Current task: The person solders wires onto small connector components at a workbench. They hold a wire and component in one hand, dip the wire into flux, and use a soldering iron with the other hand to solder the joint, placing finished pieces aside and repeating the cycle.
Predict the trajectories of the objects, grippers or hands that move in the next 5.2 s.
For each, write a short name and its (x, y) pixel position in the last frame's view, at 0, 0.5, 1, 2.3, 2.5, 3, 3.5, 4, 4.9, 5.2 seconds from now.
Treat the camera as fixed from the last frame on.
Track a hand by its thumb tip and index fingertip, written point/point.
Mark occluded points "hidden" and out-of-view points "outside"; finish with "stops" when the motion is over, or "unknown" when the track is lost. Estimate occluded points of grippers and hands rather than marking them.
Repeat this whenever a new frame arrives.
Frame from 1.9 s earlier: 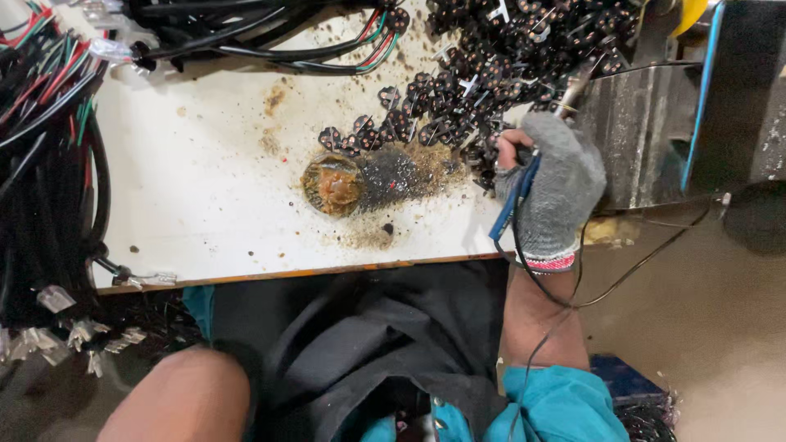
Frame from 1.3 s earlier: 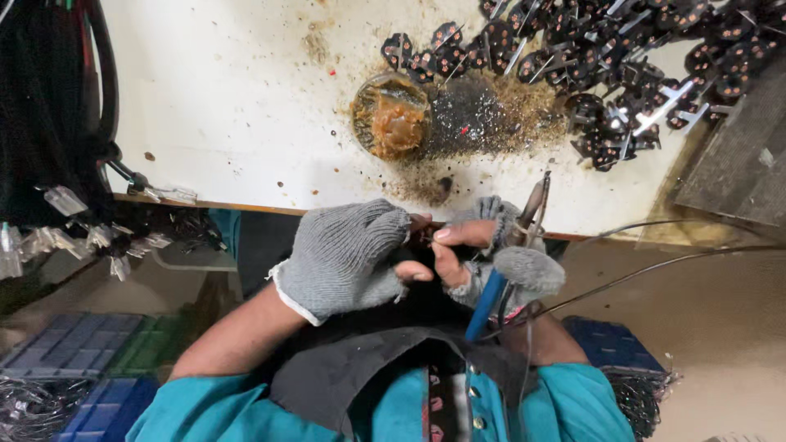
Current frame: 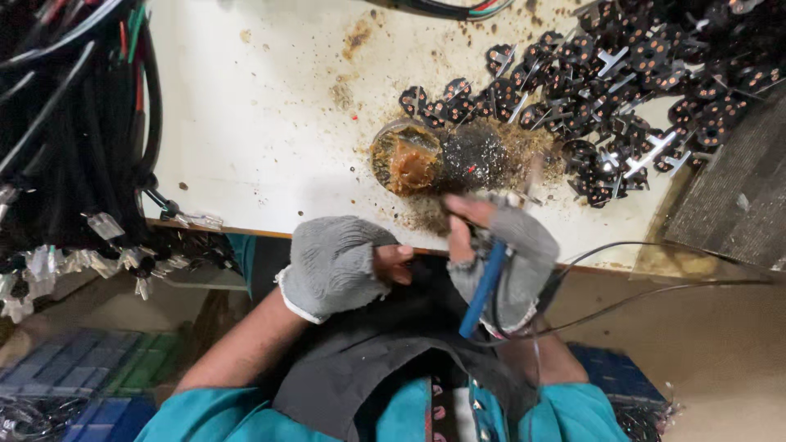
blue-handled soldering iron: (501, 248) (498, 234) (492, 241) (494, 274) (502, 269) (510, 277) (502, 271) (507, 269) (514, 261) (494, 256)
black cable with red and green wires: hidden hidden (108, 141) (383, 268) (385, 267) (379, 267) (381, 274) (382, 270) (320, 233) (325, 181)
left hand: (403, 271)/(414, 255) (326, 213)/(316, 216) (113, 182)/(82, 174) (404, 278)/(399, 269) (407, 279)/(400, 267) (415, 278)/(417, 242) (409, 279)/(409, 270) (412, 276)/(410, 268) (361, 207)/(343, 216) (364, 178)/(352, 176)
right hand: (457, 224)/(457, 209) (442, 218)/(465, 212) (440, 218)/(458, 216) (439, 269)/(430, 257) (437, 266)/(439, 257) (438, 277)/(444, 268) (434, 267)/(435, 262) (439, 270)/(450, 266) (456, 245)/(466, 243) (449, 228)/(463, 236)

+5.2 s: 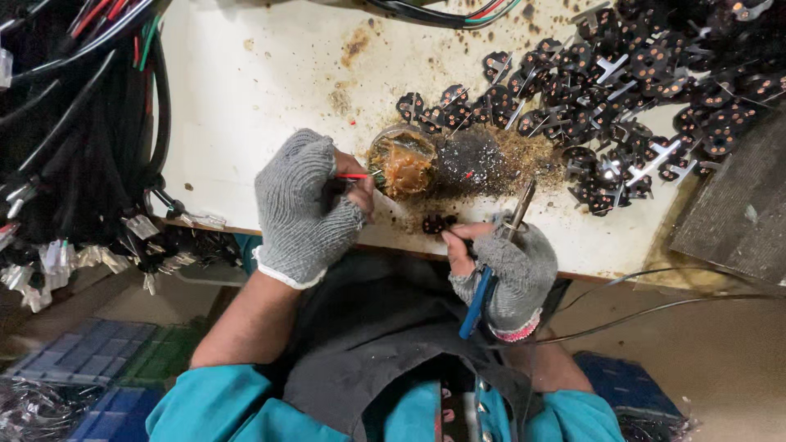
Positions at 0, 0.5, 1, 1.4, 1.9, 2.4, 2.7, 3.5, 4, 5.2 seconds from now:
blue-handled soldering iron: (495, 262) (482, 267) (480, 263) (512, 288) (473, 303) (470, 299) (467, 301) (470, 301) (462, 301) (504, 269)
black cable with red and green wires: (327, 184) (329, 192) (324, 196) (379, 249) (387, 248) (389, 250) stops
left hand: (365, 182)/(353, 180) (370, 190)/(351, 186) (369, 194)/(353, 192) (402, 260)/(399, 239) (409, 251)/(401, 242) (412, 255)/(404, 241) (411, 257)/(404, 243) (412, 258)/(406, 240) (416, 262)/(401, 245) (412, 251)/(407, 233)
right hand: (451, 233)/(464, 241) (435, 248)/(456, 257) (436, 239)/(457, 250) (459, 311)/(475, 262) (451, 302)/(459, 295) (451, 302)/(451, 288) (451, 301)/(450, 287) (452, 292)/(471, 310) (441, 303)/(453, 306) (472, 256)/(473, 249)

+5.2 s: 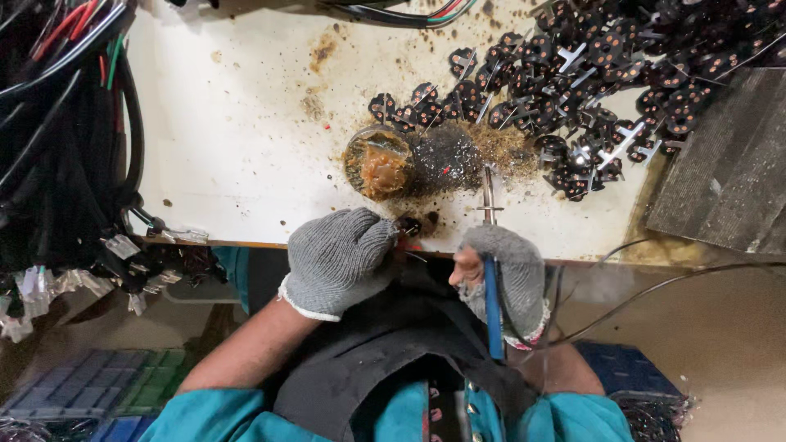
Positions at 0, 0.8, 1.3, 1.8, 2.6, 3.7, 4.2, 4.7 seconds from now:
blue-handled soldering iron: (490, 262) (480, 258) (486, 273) (492, 269) (481, 234) (472, 226) (480, 247) (522, 238)
small round black connector: (409, 226) (408, 226) (415, 229) (407, 220) (412, 219) (410, 211) (405, 206) (324, 145)
black cable with red and green wires: (378, 247) (383, 248) (383, 264) (380, 257) (384, 238) (381, 230) (380, 241) (305, 185)
left hand: (398, 251)/(392, 233) (396, 259)/(390, 239) (403, 272)/(396, 258) (395, 279)/(395, 259) (409, 252)/(409, 240) (408, 238)/(404, 230) (415, 245)/(406, 239) (351, 185)/(326, 190)
right hand: (457, 251)/(457, 244) (418, 259)/(432, 244) (438, 266)/(432, 261) (447, 260)/(445, 250) (429, 233)/(438, 230) (425, 228)/(451, 214) (430, 239)/(474, 230) (460, 226)/(495, 228)

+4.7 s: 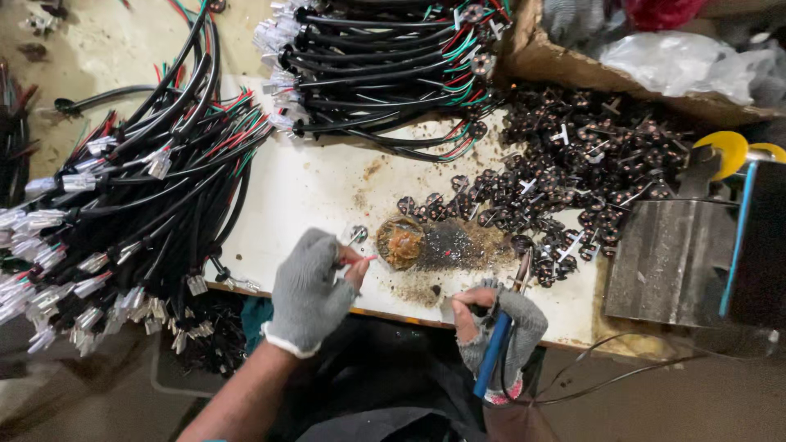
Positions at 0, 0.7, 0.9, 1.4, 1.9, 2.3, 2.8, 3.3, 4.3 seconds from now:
blue-handled soldering iron: (505, 319) (489, 332) (486, 329) (483, 330) (479, 340) (445, 328) (445, 330) (444, 333) (451, 389)
small round black connector: (359, 233) (368, 222) (369, 215) (334, 236) (429, 323) (408, 309) stops
black cable with red and green wires: (336, 264) (344, 251) (346, 247) (318, 278) (389, 341) (378, 322) (381, 315) (378, 320) (381, 322)
left hand: (371, 268)/(352, 269) (374, 253)/(361, 249) (372, 251)/(363, 241) (353, 277)/(337, 278) (409, 367)/(399, 352) (392, 334)/(385, 318) (391, 323)/(391, 303) (394, 325)/(391, 302) (398, 322)/(391, 308)
right hand: (455, 308)/(483, 309) (446, 308)/(452, 303) (444, 307)/(452, 305) (439, 307)/(454, 305) (428, 328)/(441, 320) (420, 320)/(422, 310) (414, 318)/(427, 316) (416, 321)/(425, 317) (431, 376)/(436, 372)

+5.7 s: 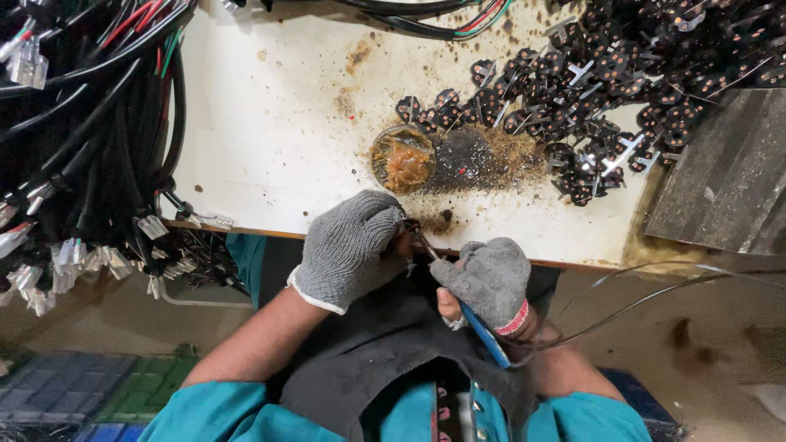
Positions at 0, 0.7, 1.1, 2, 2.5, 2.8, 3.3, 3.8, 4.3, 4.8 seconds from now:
blue-handled soldering iron: (459, 295) (468, 292) (461, 295) (465, 295) (540, 225) (475, 146) (479, 245) (466, 266) (518, 283) (467, 273)
small round black connector: (484, 104) (484, 104) (484, 104) (484, 104) (484, 104) (470, 152) (452, 211) (450, 206) (459, 212) (459, 212)
left hand: (405, 242)/(398, 227) (409, 239)/(401, 225) (408, 245)/(402, 227) (404, 245)/(402, 228) (408, 244)/(404, 228) (409, 239)/(402, 230) (406, 243)/(404, 228) (407, 243)/(402, 227) (406, 246)/(399, 234) (405, 259)/(400, 237)
right hand: (437, 286)/(438, 281) (446, 286)/(442, 265) (443, 278)/(441, 273) (442, 283)/(447, 271) (486, 209)/(487, 201) (463, 143)/(460, 116) (463, 238)/(457, 229) (446, 259)/(458, 214) (477, 260)/(476, 233) (439, 254)/(429, 237)

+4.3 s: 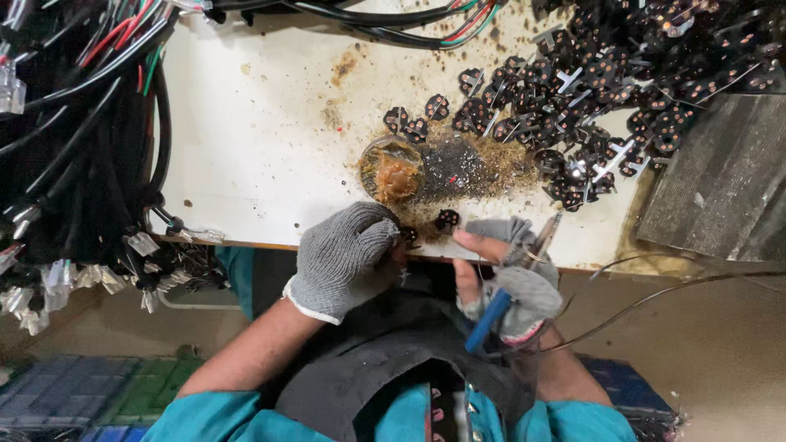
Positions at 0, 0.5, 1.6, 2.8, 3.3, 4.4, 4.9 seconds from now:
blue-handled soldering iron: (511, 286) (461, 275) (506, 284) (486, 252) (525, 288) (500, 284) (501, 272)
small round black connector: (408, 233) (407, 243) (442, 229) hidden hidden hidden hidden
black cable with red and green wires: (383, 255) (383, 262) (336, 271) hidden hidden hidden hidden
black cable with red and green wires: hidden hidden hidden (127, 164) (355, 290) (373, 265) (371, 277)
left hand: (400, 250)/(392, 240) (399, 263)/(393, 243) (310, 283)/(320, 261) (147, 201)/(112, 191) (328, 320)/(320, 303) (399, 279)/(400, 264) (408, 289)/(405, 256)
right hand: (470, 263)/(469, 237) (433, 257)/(423, 240) (492, 255)/(445, 238) (449, 225)/(452, 215) (452, 283)/(462, 255) (437, 275)/(444, 272) (441, 285)/(466, 265)

